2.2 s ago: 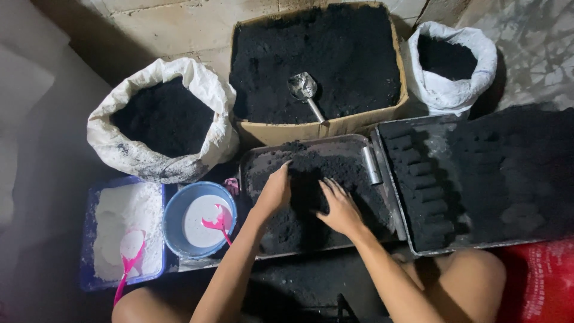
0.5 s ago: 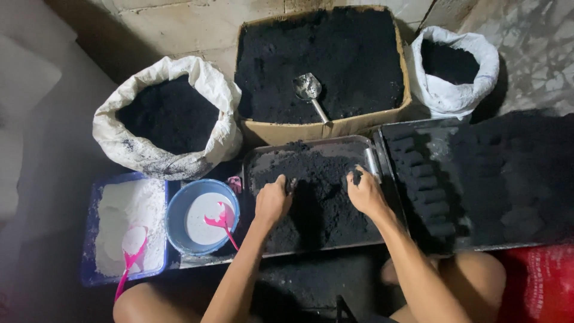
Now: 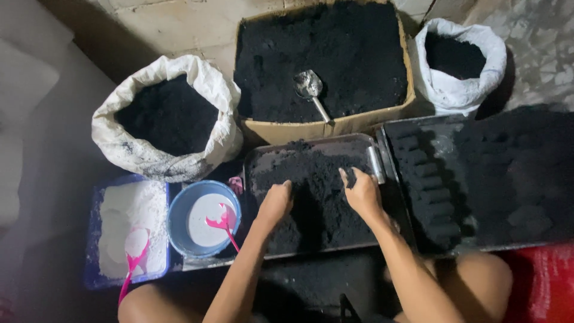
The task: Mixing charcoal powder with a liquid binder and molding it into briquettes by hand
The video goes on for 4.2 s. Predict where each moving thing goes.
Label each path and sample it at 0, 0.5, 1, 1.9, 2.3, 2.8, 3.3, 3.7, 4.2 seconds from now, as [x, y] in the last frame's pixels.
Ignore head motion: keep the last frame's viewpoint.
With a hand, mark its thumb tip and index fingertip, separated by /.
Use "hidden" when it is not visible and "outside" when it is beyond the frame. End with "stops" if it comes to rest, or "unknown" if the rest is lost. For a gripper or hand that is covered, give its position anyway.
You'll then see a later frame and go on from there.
left hand: [289, 200]/[290, 187] [297, 193]/[300, 177] [295, 185]/[291, 195] [287, 192]/[283, 193] [290, 203]/[288, 208] [297, 223]/[272, 195] [301, 228]/[283, 203] [322, 234]/[294, 209] [323, 229]/[308, 217]
right hand: [345, 172]/[349, 173] [346, 178]/[348, 175] [351, 194]/[347, 176] [351, 174]/[360, 169] [340, 179]/[341, 166] [347, 220]/[352, 194] [348, 208]/[347, 200] [337, 194]/[337, 190] [351, 218]/[358, 192]

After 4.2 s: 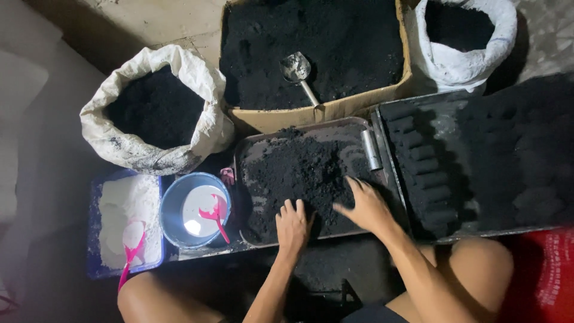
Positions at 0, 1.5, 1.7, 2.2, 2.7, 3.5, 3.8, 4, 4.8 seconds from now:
left hand: [315, 216]/[299, 204] [301, 174]/[291, 181] [298, 162]/[292, 171] [304, 186]/[272, 156] [285, 215]/[279, 188] [296, 212]/[285, 180] [297, 208]/[287, 176] [297, 208]/[289, 179] [280, 181]/[274, 159]
right hand: [337, 205]/[346, 179] [323, 221]/[336, 189] [322, 221]/[336, 188] [318, 219]/[330, 184] [328, 195]/[333, 183] [309, 209]/[311, 169] [305, 204]/[309, 170] [312, 200]/[312, 172] [322, 166]/[320, 149]

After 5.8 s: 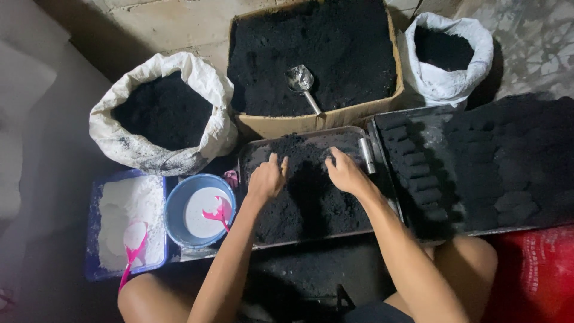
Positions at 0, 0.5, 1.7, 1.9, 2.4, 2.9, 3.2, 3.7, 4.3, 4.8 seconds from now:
left hand: [288, 162]/[277, 161] [312, 174]/[284, 160] [295, 174]/[292, 170] [304, 170]/[294, 177] [281, 175]/[279, 165] [287, 171]/[282, 168] [276, 170]/[276, 167] [292, 199]/[269, 178] [279, 200]/[267, 186] [280, 200]/[266, 181]
right hand: [329, 158]/[333, 150] [332, 150]/[340, 149] [332, 218]/[331, 190] [333, 207]/[336, 194] [328, 165]/[331, 156] [331, 160]/[336, 156] [329, 164]/[333, 161] [330, 181]/[337, 168] [324, 170]/[329, 176] [340, 232]/[350, 180]

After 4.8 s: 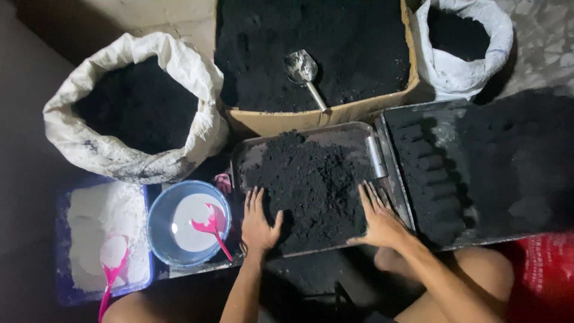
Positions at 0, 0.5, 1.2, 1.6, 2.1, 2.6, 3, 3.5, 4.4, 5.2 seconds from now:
damp black charcoal mixture: [309, 190] [301, 187] stops
right hand: [348, 246]/[358, 187] [328, 221]/[326, 190] [316, 183]/[316, 167] [298, 213]/[292, 176] [324, 183]/[321, 169] [341, 170]/[340, 146] [331, 148]/[338, 148] [339, 155]/[340, 149] [327, 166]/[331, 159] [258, 164]/[262, 157]

